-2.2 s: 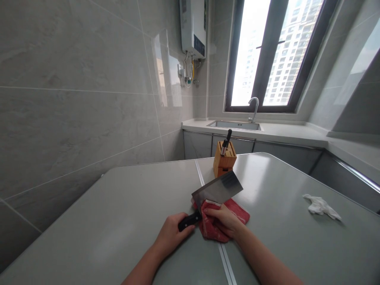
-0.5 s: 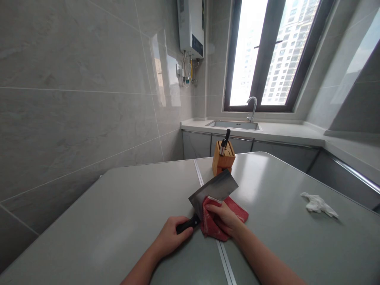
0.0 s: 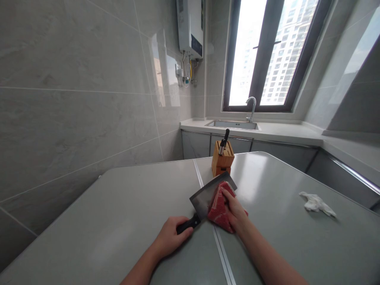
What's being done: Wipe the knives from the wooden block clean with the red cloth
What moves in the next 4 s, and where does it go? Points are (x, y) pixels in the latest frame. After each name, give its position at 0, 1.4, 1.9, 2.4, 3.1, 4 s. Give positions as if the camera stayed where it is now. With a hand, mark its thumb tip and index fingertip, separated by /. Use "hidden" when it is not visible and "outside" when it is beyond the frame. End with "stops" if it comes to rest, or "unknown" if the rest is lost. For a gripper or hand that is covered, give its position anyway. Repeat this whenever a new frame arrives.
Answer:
red cloth: (222, 207) (226, 206) (226, 206) (225, 206) (222, 214) (222, 217)
right hand: (220, 189)/(223, 191) (229, 185)/(230, 188) (229, 184)/(230, 188) (229, 184)/(227, 187) (208, 200)/(206, 195) (200, 214)/(200, 207)

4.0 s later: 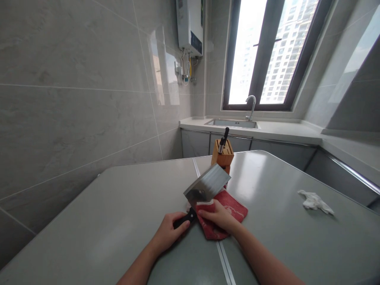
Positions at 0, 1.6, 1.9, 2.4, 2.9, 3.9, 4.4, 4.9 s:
steel cleaver with black handle: (204, 188) (206, 189) (210, 186) (211, 183) (210, 184) (198, 176) (207, 181) (211, 185)
left hand: (191, 221)/(191, 225) (191, 223)/(192, 224) (190, 220)/(192, 224) (191, 221)/(187, 230) (193, 225)/(189, 232) (185, 214)/(183, 223) (189, 218)/(186, 226) (191, 222)/(188, 229)

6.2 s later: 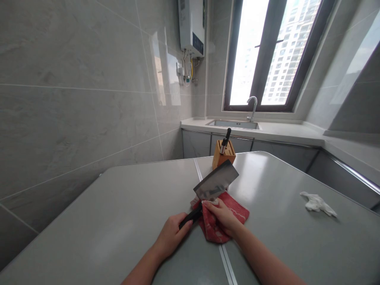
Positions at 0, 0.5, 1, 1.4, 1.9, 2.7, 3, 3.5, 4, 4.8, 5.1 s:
steel cleaver with black handle: (212, 184) (212, 184) (207, 182) (203, 179) (214, 188) (215, 188) (215, 188) (216, 188) (215, 186) (200, 177) (203, 179)
left hand: (192, 221)/(189, 230) (191, 220)/(189, 228) (189, 217)/(187, 225) (188, 214)/(185, 224) (192, 222)/(190, 230) (192, 222)/(189, 230) (192, 222)/(189, 230) (193, 222)/(189, 230) (192, 221)/(190, 228) (186, 213)/(184, 223) (187, 215)/(186, 223)
right hand: (206, 202)/(205, 202) (205, 201)/(204, 200) (206, 201)/(203, 198) (209, 197)/(206, 196) (204, 216)/(203, 203) (204, 208)/(205, 201) (205, 204)/(205, 198) (205, 203)/(204, 200) (206, 203)/(205, 199) stops

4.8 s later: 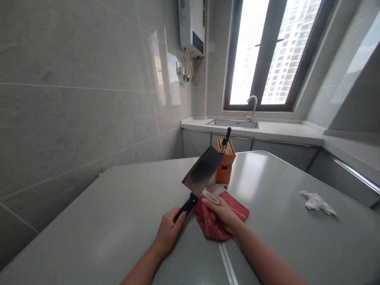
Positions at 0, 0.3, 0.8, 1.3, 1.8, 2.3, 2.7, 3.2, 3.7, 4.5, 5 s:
steel cleaver with black handle: (200, 176) (203, 178) (215, 187) (214, 185) (210, 182) (200, 176) (214, 183) (217, 179) (209, 180) (205, 178) (204, 178)
left hand: (186, 212)/(184, 222) (187, 214)/(186, 222) (192, 220)/(190, 227) (191, 219)/(190, 226) (189, 217)/(189, 224) (186, 212)/(185, 223) (195, 219)/(192, 226) (191, 218)/(204, 237) (196, 234)/(203, 236) (197, 232)/(203, 232) (196, 232)/(202, 231)
right hand: (205, 201)/(203, 198) (207, 199)/(204, 194) (205, 203)/(204, 200) (205, 200)/(205, 201) (205, 201)/(204, 200) (209, 194)/(206, 194) (202, 204)/(204, 201) (209, 200)/(208, 200) (202, 208)/(199, 200) (196, 227)/(195, 212) (198, 216)/(196, 208)

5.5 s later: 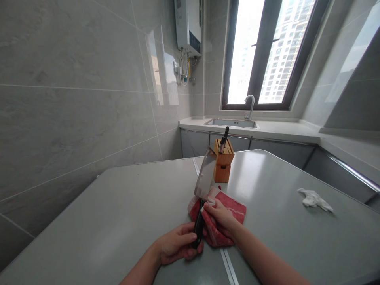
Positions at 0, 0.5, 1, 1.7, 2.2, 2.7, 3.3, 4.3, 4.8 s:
steel cleaver with black handle: (205, 179) (199, 180) (197, 179) (198, 180) (190, 180) (192, 178) (196, 179) (197, 179) (201, 180)
left hand: (197, 236)/(204, 234) (198, 238)/(203, 234) (200, 245)/(203, 236) (202, 245)/(203, 236) (200, 244)/(201, 233) (200, 244)/(202, 230) (200, 244)/(201, 235) (198, 243)/(203, 237) (197, 238)/(203, 230)
right hand: (203, 204)/(202, 203) (197, 224)/(196, 208) (198, 212)/(196, 208) (203, 201)/(201, 204) (204, 223)/(198, 206) (197, 231)/(193, 215) (196, 218)/(194, 215) (206, 203)/(201, 208) (206, 203)/(204, 206)

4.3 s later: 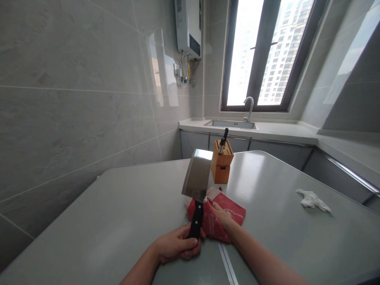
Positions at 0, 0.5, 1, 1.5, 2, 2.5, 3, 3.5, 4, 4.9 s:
left hand: (198, 242)/(202, 237) (197, 237)/(202, 230) (197, 235)/(202, 232) (197, 229)/(203, 228) (199, 230)/(203, 232) (200, 235)/(205, 226) (199, 232)/(203, 227) (199, 230)/(203, 226) (200, 233)/(201, 226) (200, 236)/(201, 231)
right hand: (206, 203)/(201, 208) (206, 203)/(204, 206) (204, 206)/(200, 207) (199, 226)/(195, 208) (196, 226)/(194, 209) (197, 214)/(197, 211) (200, 206)/(198, 207) (205, 200)/(202, 202) (203, 202)/(200, 200) (202, 204)/(199, 203)

